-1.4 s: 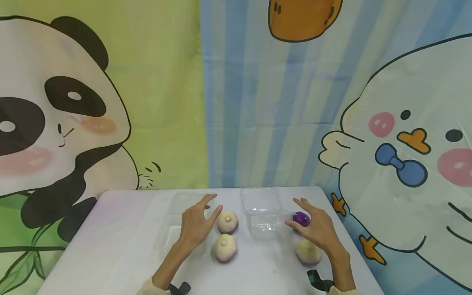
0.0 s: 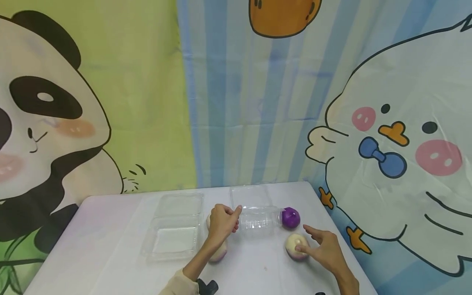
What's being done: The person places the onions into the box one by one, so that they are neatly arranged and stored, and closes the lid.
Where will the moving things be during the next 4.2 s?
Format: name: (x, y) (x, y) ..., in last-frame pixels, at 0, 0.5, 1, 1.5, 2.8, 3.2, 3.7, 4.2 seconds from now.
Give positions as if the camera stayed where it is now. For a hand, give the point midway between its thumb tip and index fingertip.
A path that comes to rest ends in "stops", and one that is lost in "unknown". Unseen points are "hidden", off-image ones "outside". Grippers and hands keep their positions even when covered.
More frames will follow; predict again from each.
left hand: (237, 214) (239, 217) (239, 220) (240, 226) (241, 241) stops
right hand: (298, 236) (298, 243) (299, 247) (299, 247) (298, 246) (298, 247) (301, 245) (303, 245)

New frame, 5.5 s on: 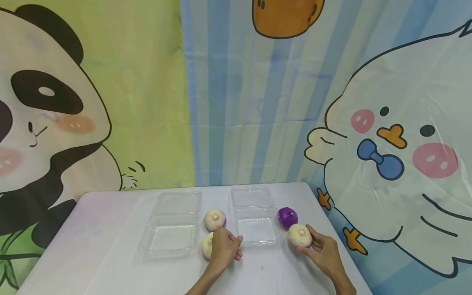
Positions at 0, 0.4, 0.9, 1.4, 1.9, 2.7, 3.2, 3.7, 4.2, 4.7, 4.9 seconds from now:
white onion with purple base: (299, 237) (298, 234) (297, 231) (293, 228) (290, 226) (284, 224) (280, 225) (276, 226) stops
right hand: (301, 237) (301, 234) (298, 232) (294, 228) (289, 226) (285, 225) (280, 225) (276, 226) stops

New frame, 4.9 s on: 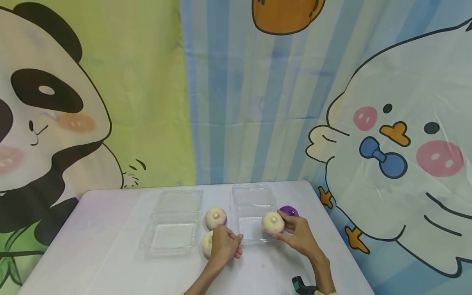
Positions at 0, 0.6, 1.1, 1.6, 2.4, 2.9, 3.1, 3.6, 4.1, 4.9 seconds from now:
white onion with purple base: (274, 224) (270, 223) (266, 225) (264, 225) (259, 225) (258, 226) (258, 226) (255, 226) (253, 226) (250, 228)
right hand: (273, 225) (270, 225) (267, 225) (263, 226) (259, 226) (257, 227) (257, 226) (254, 225) (251, 227) (248, 228)

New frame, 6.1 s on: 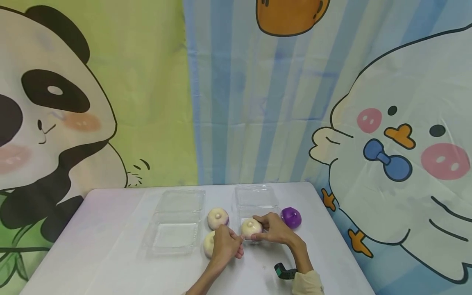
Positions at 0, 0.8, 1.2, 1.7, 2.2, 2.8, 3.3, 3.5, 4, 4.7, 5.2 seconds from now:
right hand: (249, 229) (255, 225) (258, 222) (264, 218) (270, 215) (278, 212) (286, 212) (286, 212) (288, 213) stops

